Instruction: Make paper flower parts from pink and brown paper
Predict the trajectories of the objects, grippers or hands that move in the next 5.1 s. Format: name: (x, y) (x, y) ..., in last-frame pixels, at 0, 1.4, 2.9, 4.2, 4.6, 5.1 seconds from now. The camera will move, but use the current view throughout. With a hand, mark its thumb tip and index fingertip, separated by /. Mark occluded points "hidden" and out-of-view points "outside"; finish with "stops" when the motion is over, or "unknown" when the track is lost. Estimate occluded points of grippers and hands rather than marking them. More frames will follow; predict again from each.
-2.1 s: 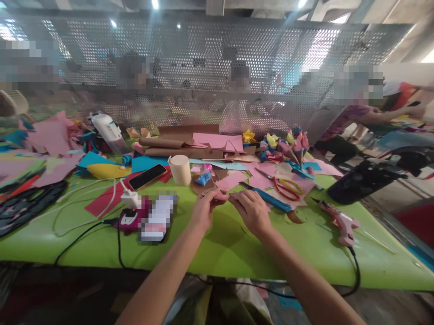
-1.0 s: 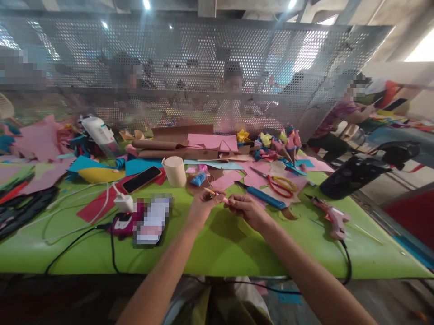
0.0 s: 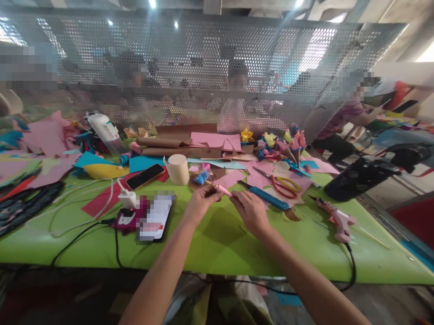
small pink paper piece: (223, 190) (219, 190) (223, 179) (226, 186) stops
thin wooden stick: (216, 186) (223, 195) (231, 183) (220, 181) stops
left hand: (224, 194)/(225, 193) (221, 189)/(222, 192) (227, 178)/(225, 180) (228, 182)/(230, 191) stops
right hand: (231, 198)/(228, 198) (223, 205)/(225, 197) (234, 186)/(234, 183) (232, 190)/(232, 202) (231, 193)/(230, 196) (232, 191)/(230, 196)

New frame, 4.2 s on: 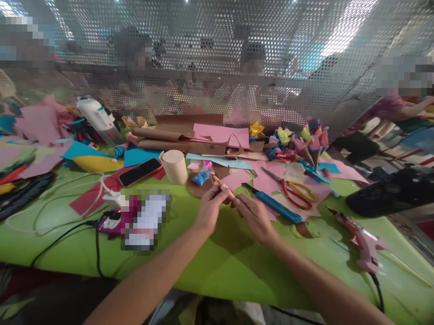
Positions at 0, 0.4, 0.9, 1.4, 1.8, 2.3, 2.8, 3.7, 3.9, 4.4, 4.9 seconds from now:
thin wooden stick: (221, 185) (221, 185) (224, 186) (223, 187) (222, 186) (223, 187) (225, 189) (238, 202) (239, 203) (220, 188) (221, 189)
left hand: (231, 188)/(231, 198) (228, 187)/(230, 196) (229, 187)/(232, 196) (228, 186)/(229, 194) (228, 188)/(231, 195) (231, 188)/(232, 197) (233, 189)/(233, 198) (233, 189)/(231, 196) (232, 188)/(231, 196) (228, 185)/(225, 191) (231, 186)/(230, 197)
right hand: (234, 198)/(233, 210) (233, 200)/(232, 203) (234, 199)/(232, 202) (236, 195)/(232, 206) (234, 198)/(231, 200) (235, 200)/(236, 211) (234, 198)/(236, 211) (236, 198)/(236, 211) (236, 196)/(233, 211) (232, 200)/(230, 197) (232, 200)/(235, 210)

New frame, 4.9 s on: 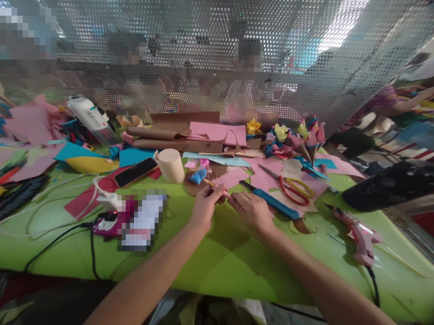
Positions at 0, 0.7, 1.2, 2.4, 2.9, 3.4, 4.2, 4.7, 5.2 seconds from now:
small pink paper piece: (222, 191) (220, 185) (224, 188) (235, 206) (233, 194) (234, 197) (229, 189) stops
thin wooden stick: (217, 188) (231, 192) (236, 193) (261, 181) stops
left hand: (227, 185)/(227, 195) (211, 175)/(204, 170) (224, 194)/(230, 189) (239, 199)/(241, 196) (242, 201)/(240, 197) (246, 207)/(246, 195) (230, 187)/(232, 189) (229, 186)/(231, 192) (227, 184)/(229, 188)
right hand: (229, 198)/(233, 208) (232, 195)/(231, 199) (233, 195)/(232, 196) (235, 196)/(231, 196) (238, 192)/(239, 197) (239, 190)/(240, 196) (234, 196)/(238, 198) (231, 200)/(237, 200) (233, 196)/(232, 193)

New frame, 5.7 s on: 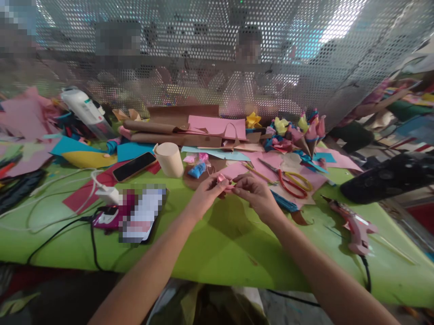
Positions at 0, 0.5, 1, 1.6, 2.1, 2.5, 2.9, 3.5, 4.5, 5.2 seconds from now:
left hand: (230, 181)/(231, 184) (229, 182)/(228, 182) (233, 183)/(234, 182) (228, 180)/(229, 182) (232, 184)/(232, 182) (228, 180)/(226, 183) (228, 181)/(226, 183) (231, 184)/(230, 181) (222, 177)/(225, 180) (222, 177)/(227, 177)

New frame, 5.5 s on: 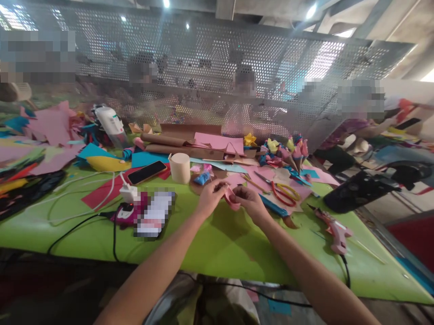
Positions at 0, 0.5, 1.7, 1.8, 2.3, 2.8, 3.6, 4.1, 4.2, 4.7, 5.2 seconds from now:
small pink paper piece: (232, 200) (227, 197) (237, 201) (236, 201) (228, 189) (227, 190) (228, 194) (228, 194) (228, 194) (228, 193) (228, 190)
left hand: (229, 186)/(231, 187) (225, 183)/(222, 189) (234, 189)/(231, 191) (233, 188)/(230, 190) (230, 186)/(229, 187) (227, 186)/(225, 189) (225, 192)/(227, 194) (224, 191)/(225, 195) (224, 190)/(225, 194) (226, 191)/(228, 194) (229, 193)/(233, 190)

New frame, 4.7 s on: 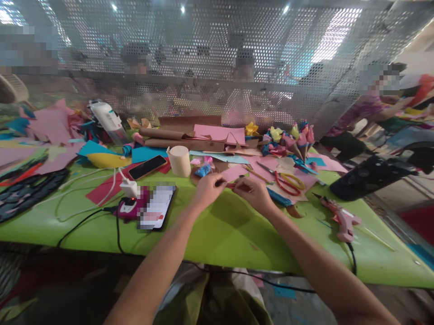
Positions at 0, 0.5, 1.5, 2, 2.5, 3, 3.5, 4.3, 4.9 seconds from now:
small pink paper piece: (229, 185) (229, 181) (228, 180) (222, 175) (226, 178) (230, 182) stops
left hand: (226, 183)/(229, 185) (230, 185)/(234, 181) (234, 182)/(229, 180) (229, 178)/(225, 178) (231, 177)/(226, 177) (231, 177)/(229, 179) (227, 174)/(230, 175) (233, 179)/(231, 177) (234, 184)/(226, 181)
right hand: (233, 189)/(236, 192) (235, 186)/(237, 188) (232, 185)/(237, 184) (237, 180)/(237, 177) (232, 184)/(232, 182) (230, 189)/(234, 190) (230, 193)/(234, 194) (229, 189)/(234, 188) (231, 187)/(235, 184)

